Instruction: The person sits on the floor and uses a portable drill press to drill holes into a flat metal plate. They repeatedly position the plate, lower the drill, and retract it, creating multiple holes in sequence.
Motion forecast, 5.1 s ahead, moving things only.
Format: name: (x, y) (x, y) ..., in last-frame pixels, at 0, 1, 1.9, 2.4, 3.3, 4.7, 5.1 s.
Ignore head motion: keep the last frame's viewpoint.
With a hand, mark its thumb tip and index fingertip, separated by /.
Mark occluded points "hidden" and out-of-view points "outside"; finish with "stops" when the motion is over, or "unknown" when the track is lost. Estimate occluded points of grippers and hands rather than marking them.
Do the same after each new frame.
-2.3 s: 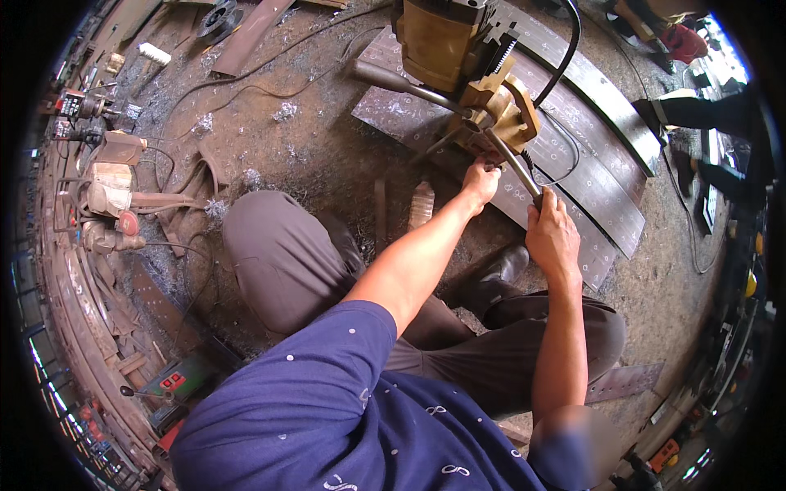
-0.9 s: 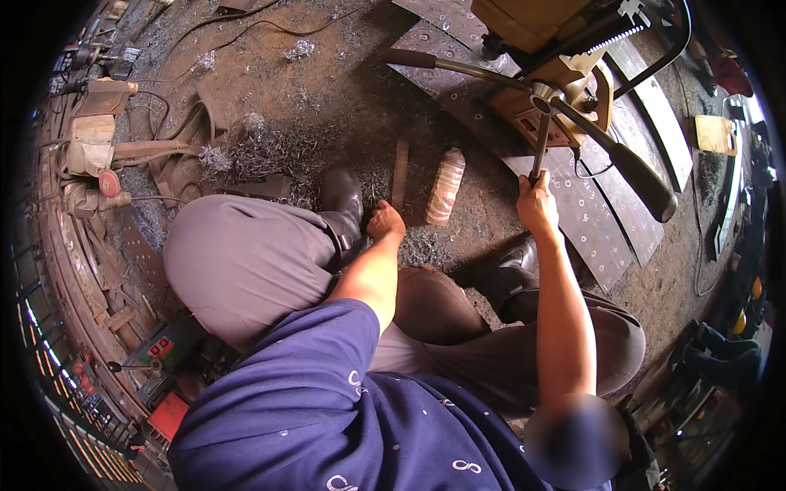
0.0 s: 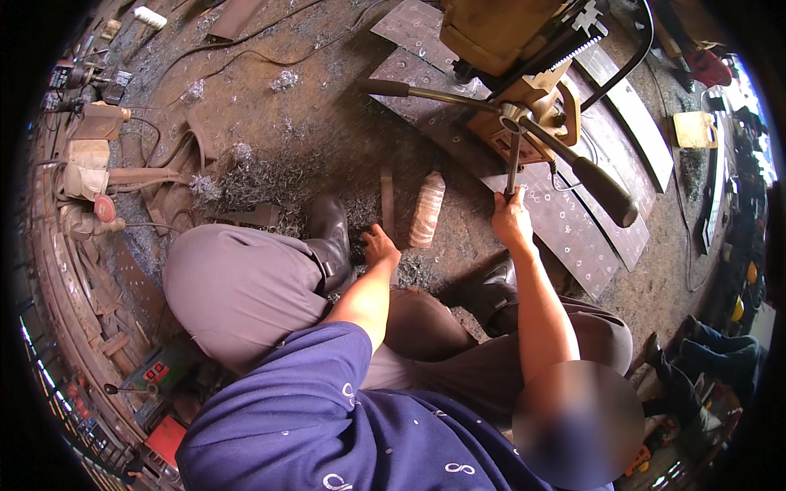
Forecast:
flat metal strip: (387, 204) (383, 150) (448, 136) (450, 129) (427, 110) (324, 190) (324, 190)
left hand: (391, 252)/(376, 230) (394, 182)/(393, 181) (443, 156)/(438, 147) (440, 151)/(435, 142) (431, 147)/(431, 142) (359, 141)/(341, 145) outside/(434, 20)
right hand: (497, 194)/(511, 191) (490, 184)/(503, 185) (488, 187)/(502, 187) (489, 186)/(502, 186) (488, 188)/(505, 189) (508, 200)/(521, 201) (557, 217)/(561, 216)

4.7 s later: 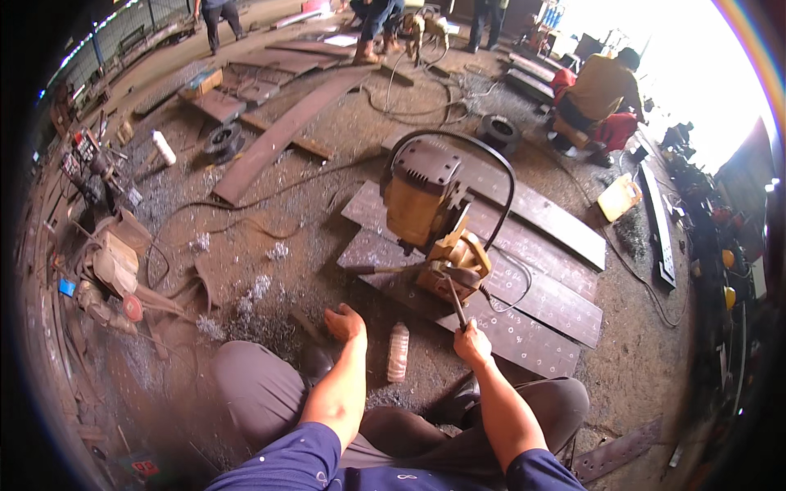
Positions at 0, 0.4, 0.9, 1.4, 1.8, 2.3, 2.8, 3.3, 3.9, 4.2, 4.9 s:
yellow portable drill press: (440, 231) (438, 237) (439, 240) (437, 237) (436, 252) (432, 250) (424, 252) (429, 255) (427, 248) (421, 270) (427, 257)
left hand: (340, 303)/(326, 307) (379, 202)/(381, 217) (396, 250)/(381, 252) (371, 209)/(357, 211) (394, 268)/(382, 262) (391, 288)/(368, 282) (376, 293)/(352, 286) (373, 304)/(351, 300) (371, 272)/(360, 283) (379, 291)/(369, 304) (369, 245)/(365, 230)
right hand: (457, 331)/(469, 329) (493, 328)/(497, 326) (515, 316)/(515, 314) (475, 347)/(475, 341) (521, 325)/(515, 319) (531, 310)/(526, 306) (528, 312)/(523, 308) (535, 308)/(530, 296) (481, 313)/(497, 296) (539, 311)/(554, 313) (488, 302)/(496, 303)

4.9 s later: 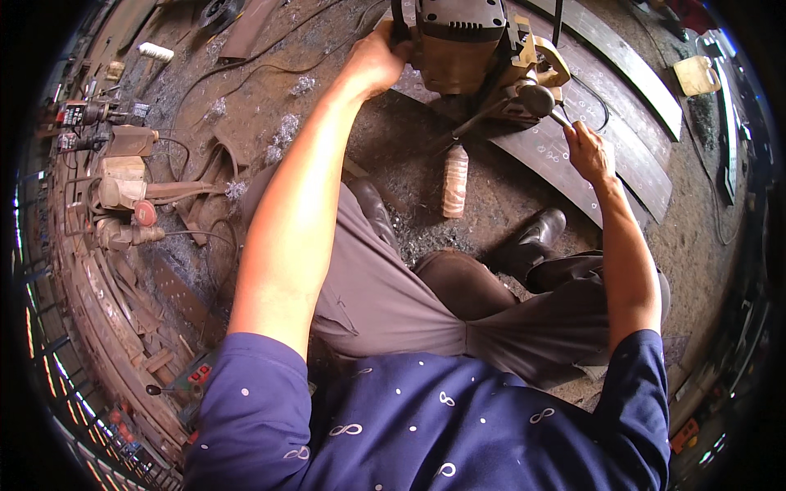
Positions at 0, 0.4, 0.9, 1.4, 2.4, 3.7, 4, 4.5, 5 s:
yellow portable drill press: (489, 61) (485, 61) (488, 62) (490, 65) (484, 61) (492, 68) (510, 60) (496, 68) (495, 70)
left hand: (408, 46)/(401, 30) (407, 34)/(401, 24) (408, 41)/(402, 31) (409, 42)/(403, 33) (405, 35)/(393, 27) (420, 31)/(409, 19) (386, 9)/outside (412, 30)/(405, 11) (412, 43)/(404, 30)
right hand: (566, 129)/(574, 133) (561, 135)/(571, 141) (566, 132)/(577, 139) (570, 131)/(582, 139) (558, 136)/(571, 146) (561, 154)/(574, 164) (541, 154)/(550, 169) (566, 142)/(569, 137) (560, 137)/(565, 147)

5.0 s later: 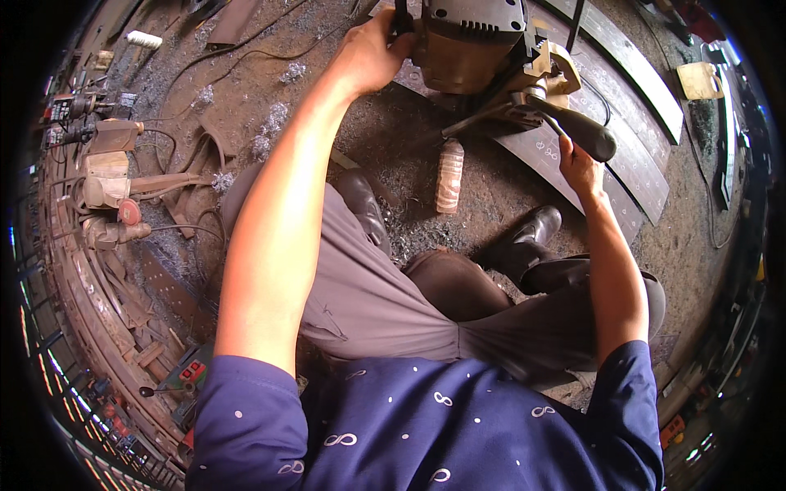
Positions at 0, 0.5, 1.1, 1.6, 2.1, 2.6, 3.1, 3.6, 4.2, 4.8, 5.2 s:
yellow portable drill press: (499, 64) (492, 61) (487, 59) (485, 56) (485, 57) stops
left hand: (411, 32)/(403, 18) (395, 22)/(395, 14) (395, 24)/(392, 18) (399, 21)/(396, 12) (399, 18)/(395, 11) (399, 24)/(395, 17) (401, 25)/(397, 19) (396, 30)/(395, 21) (400, 28)/(398, 20) (402, 25)/(398, 19) (396, 22)/(391, 18)
right hand: (562, 136)/(566, 146) (556, 134)/(566, 148) (563, 131)/(575, 143) (567, 131)/(580, 146) (564, 135)/(579, 150) (568, 132)/(583, 147) (569, 132)/(584, 148) (571, 128)/(586, 143) (572, 134)/(587, 150) (567, 133)/(582, 150) (565, 134)/(581, 150)

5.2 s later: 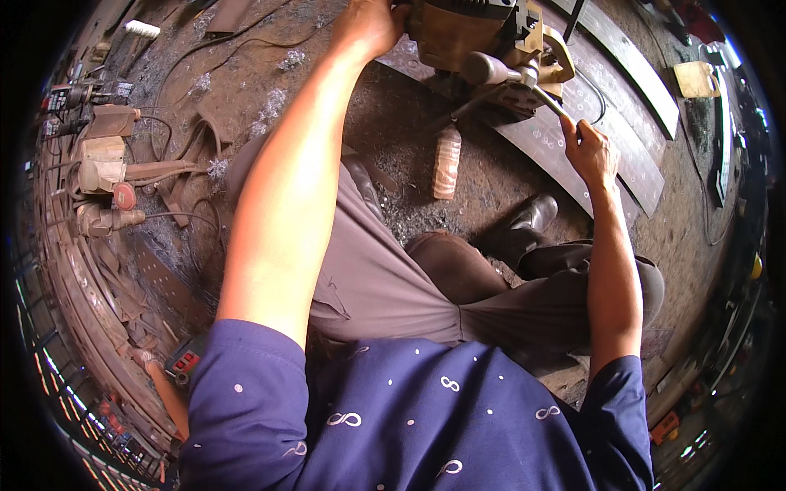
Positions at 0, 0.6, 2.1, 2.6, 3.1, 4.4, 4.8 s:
left hand: (403, 6)/(397, 2) (407, 6)/outside (409, 7)/outside (408, 7)/outside (407, 7)/(403, 1) (407, 9)/outside outside
right hand: (564, 121)/(579, 138) (565, 120)/(581, 139) (585, 104)/(565, 113) (589, 105)/(562, 110) (587, 103)/(561, 107) (581, 142)/(613, 128) (486, 128)/(503, 128)

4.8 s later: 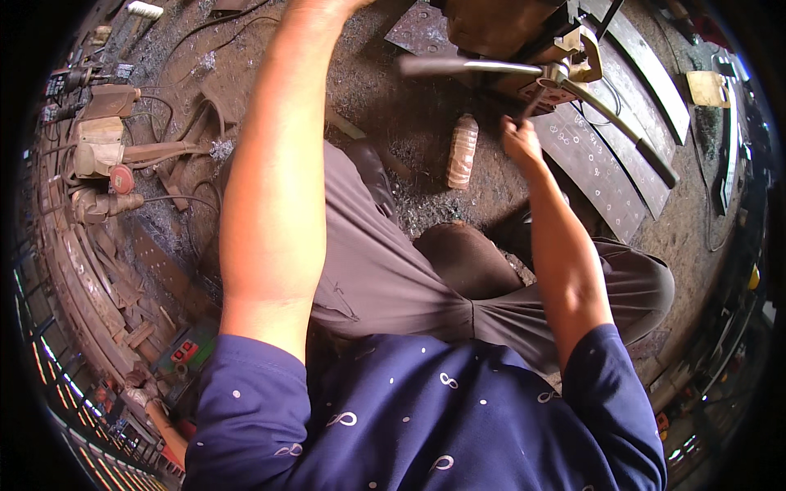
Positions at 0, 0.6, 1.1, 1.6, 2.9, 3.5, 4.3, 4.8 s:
yellow portable drill press: (528, 39) (521, 38) (551, 32) (537, 35) (542, 32) (541, 29) (531, 36) (526, 44)
clear ribbed plastic bottle: (462, 152) (462, 152) (462, 152) (462, 152) (462, 146) (456, 133) (453, 169) (442, 182)
left hand: outside outside outside (482, 25)/outside (476, 14)/outside (475, 14)/outside (477, 22)/(459, 7) (474, 36)/(462, 4)
right hand: (503, 120)/(519, 121) (522, 127)/(533, 129) (610, 150)/(643, 141) (559, 154)/(573, 157) (443, 162)/(466, 161) (444, 153)/(461, 152) (445, 155)/(459, 147) (592, 84)/(599, 74)

